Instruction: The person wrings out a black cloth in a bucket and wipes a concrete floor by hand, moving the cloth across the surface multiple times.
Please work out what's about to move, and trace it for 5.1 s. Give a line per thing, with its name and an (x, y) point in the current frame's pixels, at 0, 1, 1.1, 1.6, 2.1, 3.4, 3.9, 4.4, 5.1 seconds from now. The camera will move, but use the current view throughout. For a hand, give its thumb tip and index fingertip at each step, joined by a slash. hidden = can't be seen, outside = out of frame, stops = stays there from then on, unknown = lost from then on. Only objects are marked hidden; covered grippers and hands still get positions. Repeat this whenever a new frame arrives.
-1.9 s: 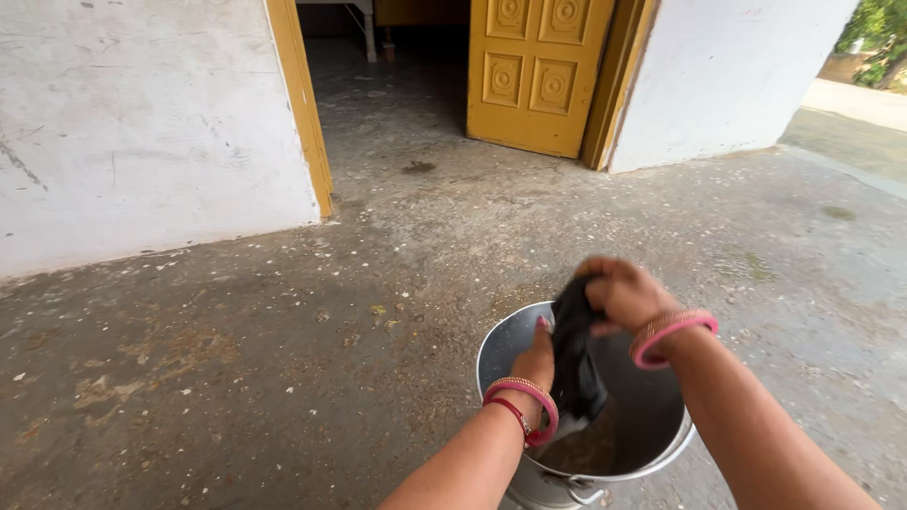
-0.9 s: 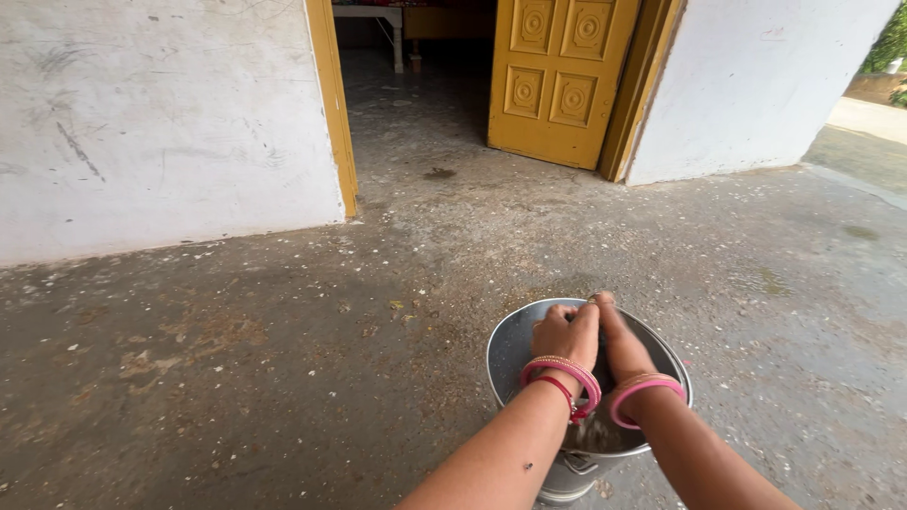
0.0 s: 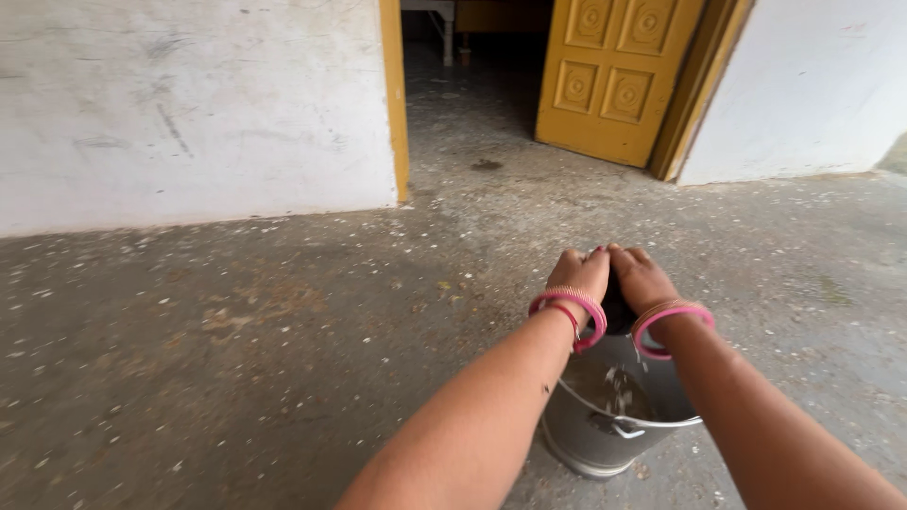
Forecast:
black cloth: (614, 303) (234, 378) (222, 396) outside outside outside outside outside outside
left hand: (602, 249)/(591, 267) (205, 297)/(181, 295) (162, 332)/(116, 325) (28, 467)/(31, 432) outside outside outside outside outside
right hand: (610, 260)/(603, 240) (265, 347)/(261, 332) (245, 351)/(231, 332) (62, 413)/(65, 416) outside outside outside outside outside/(128, 504)

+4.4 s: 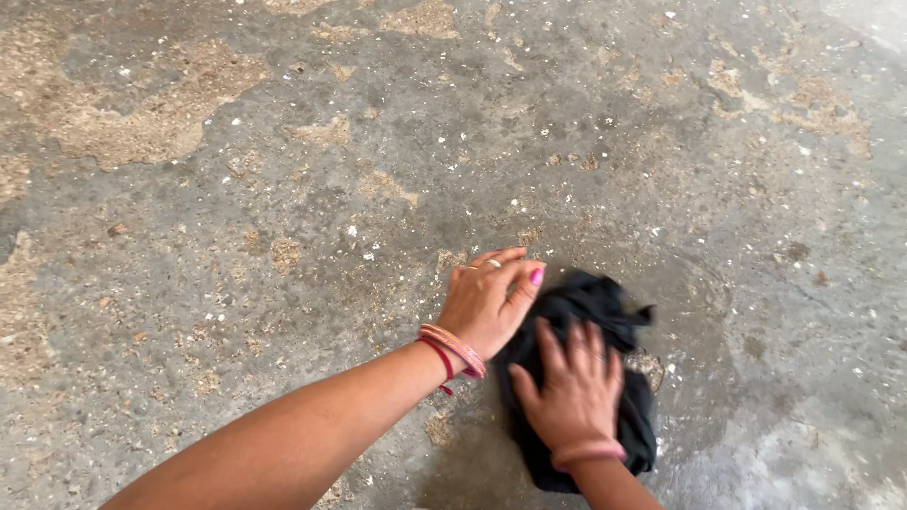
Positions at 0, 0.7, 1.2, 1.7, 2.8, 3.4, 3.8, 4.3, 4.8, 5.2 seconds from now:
black cloth: (584, 371) (744, 388) (711, 403) outside outside (747, 380) (524, 388) (532, 366) (512, 354) (353, 359)
left hand: (538, 277)/(537, 272) (708, 307)/(712, 284) (845, 393)/(846, 366) (882, 406)/(881, 379) outside (749, 324)/(738, 299) (541, 308)/(536, 287) (512, 342)/(510, 309) (543, 358)/(544, 302) (369, 340)/(323, 306)
right hand: (518, 370)/(548, 321) (724, 361)/(770, 328) (716, 383)/(760, 349) outside outside (681, 350)/(740, 327) (459, 421)/(461, 367) (557, 311)/(556, 279) (566, 305)/(564, 288) (553, 315)/(552, 298)

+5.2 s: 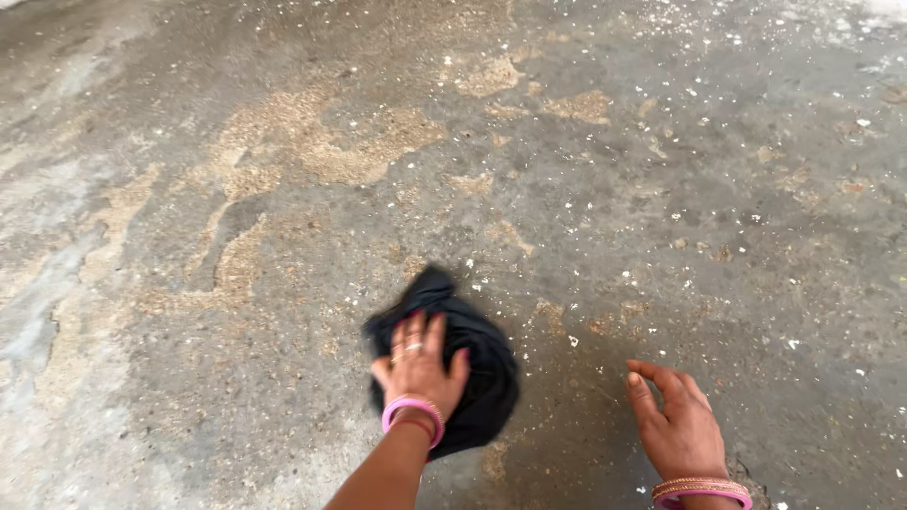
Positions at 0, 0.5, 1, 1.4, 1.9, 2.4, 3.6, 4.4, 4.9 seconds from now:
black cloth: (446, 366) (476, 384) (506, 374) hidden hidden hidden (527, 303) (448, 371) (375, 427)
left hand: (463, 353)/(435, 316) (569, 399)/(550, 350) (627, 391)/(609, 349) (563, 306)/(553, 257) (641, 288)/(647, 212) (570, 291)/(576, 220) (355, 297)/(353, 255) (324, 312)/(330, 289) (325, 324)/(334, 303)
right hand: (636, 379)/(639, 366) (636, 371)/(637, 357) (747, 346)/(735, 307) (584, 227)/(567, 224) (666, 233)/(634, 196) (618, 288)/(569, 230) (500, 286)/(506, 270) (418, 384)/(452, 342) (312, 493)/(289, 470)

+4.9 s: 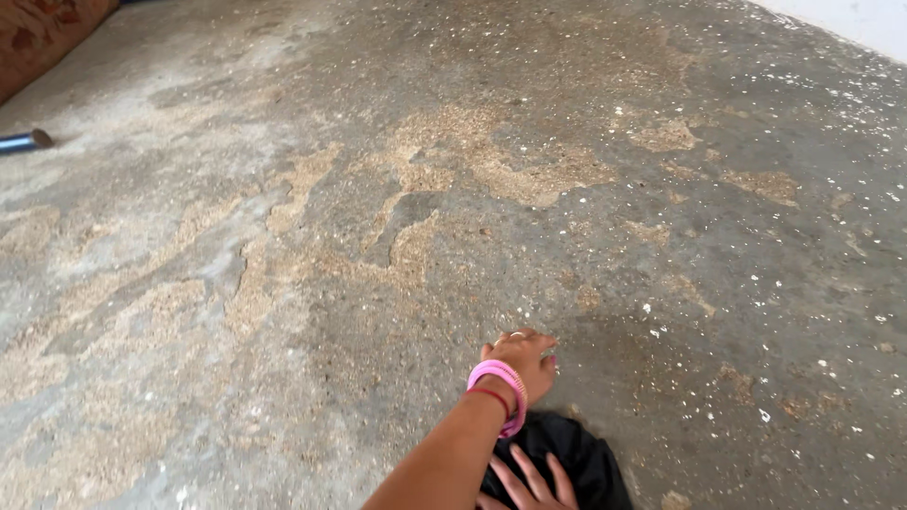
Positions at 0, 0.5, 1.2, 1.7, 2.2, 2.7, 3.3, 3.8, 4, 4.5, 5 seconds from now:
black cloth: (560, 465) (649, 460) (526, 451) (414, 396) (390, 426) (537, 460) (528, 419) outside (633, 480) outside outside
left hand: (550, 357)/(549, 337) (532, 377)/(533, 359) (549, 487)/(572, 447) (428, 390)/(413, 344) (421, 411)/(389, 387) (583, 493)/(580, 438) (589, 425)/(578, 376) outside outside/(663, 444) outside outside/(743, 478)
right hand: (489, 509)/(473, 481) (598, 465)/(613, 417) (605, 460)/(602, 435) (532, 404)/(533, 385) (564, 415)/(565, 399) (583, 452)/(572, 420) (609, 445)/(600, 406) outside outside/(695, 495) outside outside

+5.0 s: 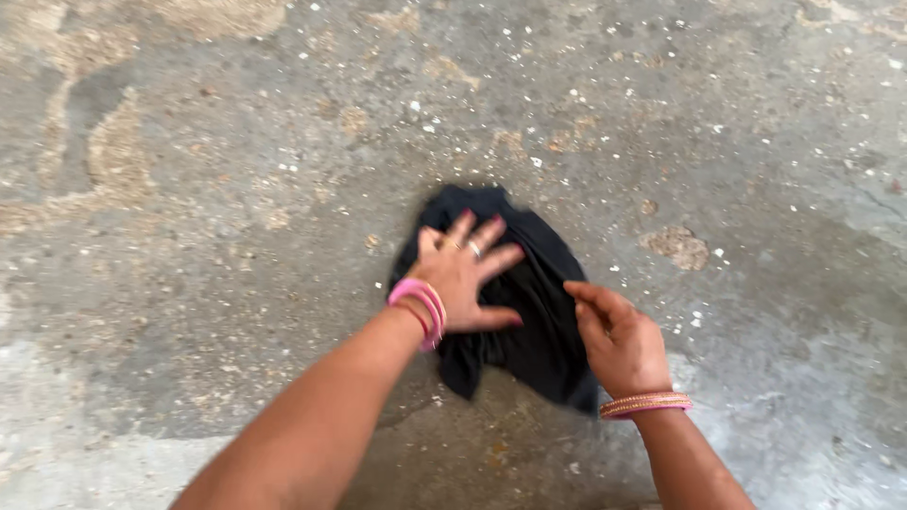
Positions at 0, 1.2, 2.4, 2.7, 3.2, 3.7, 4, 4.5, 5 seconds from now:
black cloth: (499, 295) (525, 271) (528, 342) (513, 263) (522, 308) (467, 313) (553, 339) (577, 289) (428, 284)
left hand: (516, 322)/(517, 248) (610, 348)/(607, 263) (523, 448)/(580, 400) (547, 303)/(556, 239) (538, 374)/(545, 279) (452, 379)/(419, 293) (543, 426)/(536, 325) (534, 319)/(509, 226) (384, 365)/(328, 286)
right hand: (583, 306)/(577, 286) (627, 292)/(623, 280) (595, 292)/(590, 281) (585, 305)/(580, 291) (574, 307)/(571, 280) (440, 329)/(442, 271) (559, 351)/(572, 304) (543, 230)/(573, 202) (346, 291)/(351, 240)

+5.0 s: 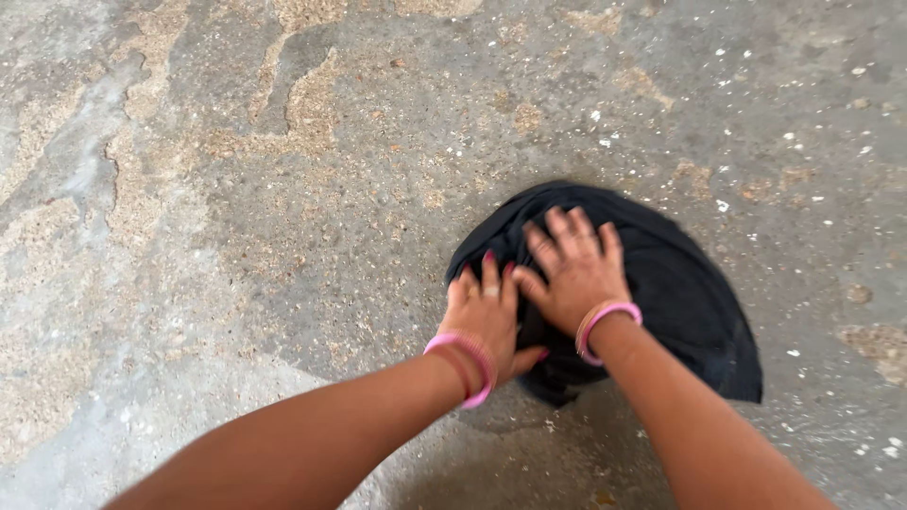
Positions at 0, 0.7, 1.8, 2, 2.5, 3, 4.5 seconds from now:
black cloth: (607, 290) (610, 433) (529, 459) (448, 404) (575, 354) (553, 358) (298, 368)
left hand: (544, 356)/(506, 266) outside/(545, 426) outside/(428, 424) (350, 458)/(371, 366) (548, 404)/(551, 305) (461, 384)/(470, 290) (278, 357)/(211, 351)
right hand: (519, 275)/(533, 227) (542, 486)/(559, 401) (416, 490)/(443, 400) (354, 424)/(380, 345) (559, 356)/(583, 294) (491, 323)/(527, 285) (411, 321)/(415, 297)

